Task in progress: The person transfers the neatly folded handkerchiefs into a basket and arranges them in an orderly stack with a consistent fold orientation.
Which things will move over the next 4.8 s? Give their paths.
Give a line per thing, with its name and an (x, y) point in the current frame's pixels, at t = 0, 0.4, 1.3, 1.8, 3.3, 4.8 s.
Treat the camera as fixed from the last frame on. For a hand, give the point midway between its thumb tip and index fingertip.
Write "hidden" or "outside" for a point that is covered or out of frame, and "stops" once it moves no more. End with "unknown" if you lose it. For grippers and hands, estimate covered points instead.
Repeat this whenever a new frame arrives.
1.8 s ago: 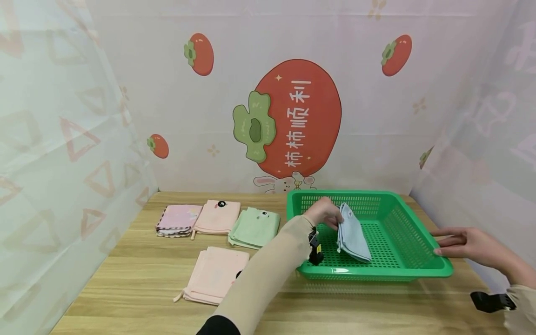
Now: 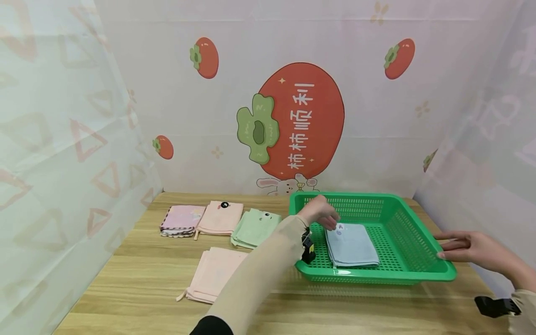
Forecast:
left hand: (340, 220) (344, 218) (344, 214) (338, 210) (312, 210) (272, 220)

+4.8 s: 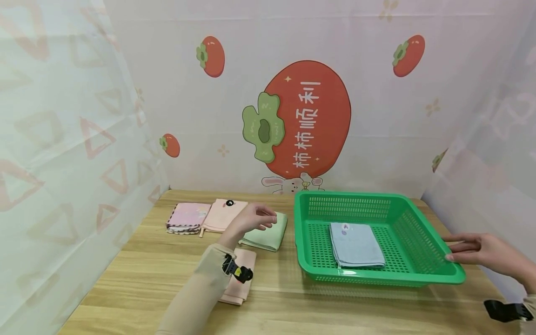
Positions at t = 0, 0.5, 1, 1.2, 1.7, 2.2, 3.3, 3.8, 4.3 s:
left hand: (277, 219) (264, 222) (254, 225) (249, 226) (236, 231) (226, 235) (213, 247) (213, 252) (213, 254)

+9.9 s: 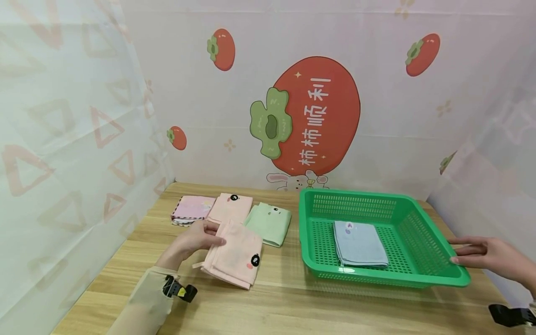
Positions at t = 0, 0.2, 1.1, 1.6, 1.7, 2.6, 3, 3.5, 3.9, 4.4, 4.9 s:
folded pink handkerchief with black patch: (234, 254) (235, 253) (239, 244) (244, 237) (244, 236) (251, 224) (254, 219) (260, 215) (266, 212) (274, 207) (284, 203)
left hand: (226, 240) (226, 239) (230, 231) (233, 226) (234, 225) (241, 212) (244, 206) (249, 201) (255, 197) (264, 194) (273, 190)

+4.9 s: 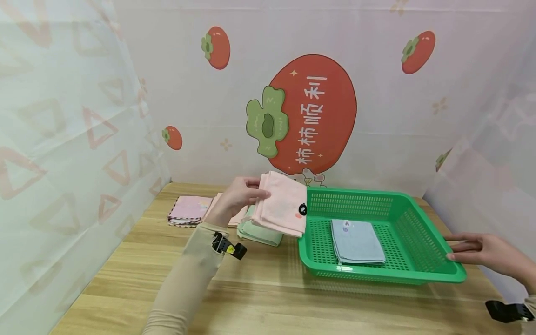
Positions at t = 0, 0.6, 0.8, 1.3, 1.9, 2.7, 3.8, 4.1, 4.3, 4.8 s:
folded pink handkerchief with black patch: (281, 203) (290, 201) (292, 201) (300, 199) (308, 199) (319, 200) (335, 207) (339, 208) (342, 209) (347, 212)
left hand: (270, 190) (279, 186) (283, 186) (292, 185) (300, 186) (313, 188) (329, 192) (333, 194) (337, 195) (341, 197)

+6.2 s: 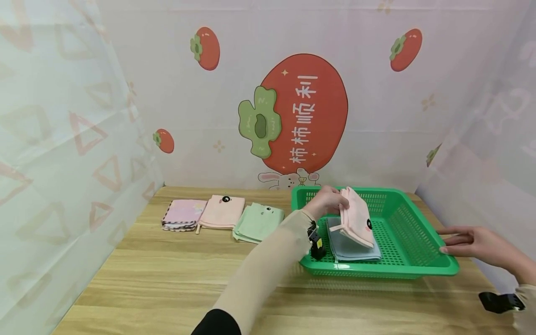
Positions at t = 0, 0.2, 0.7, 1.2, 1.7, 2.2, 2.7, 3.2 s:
folded pink handkerchief with black patch: (356, 218) (359, 219) (363, 221) (361, 227) (360, 228) (358, 230) stops

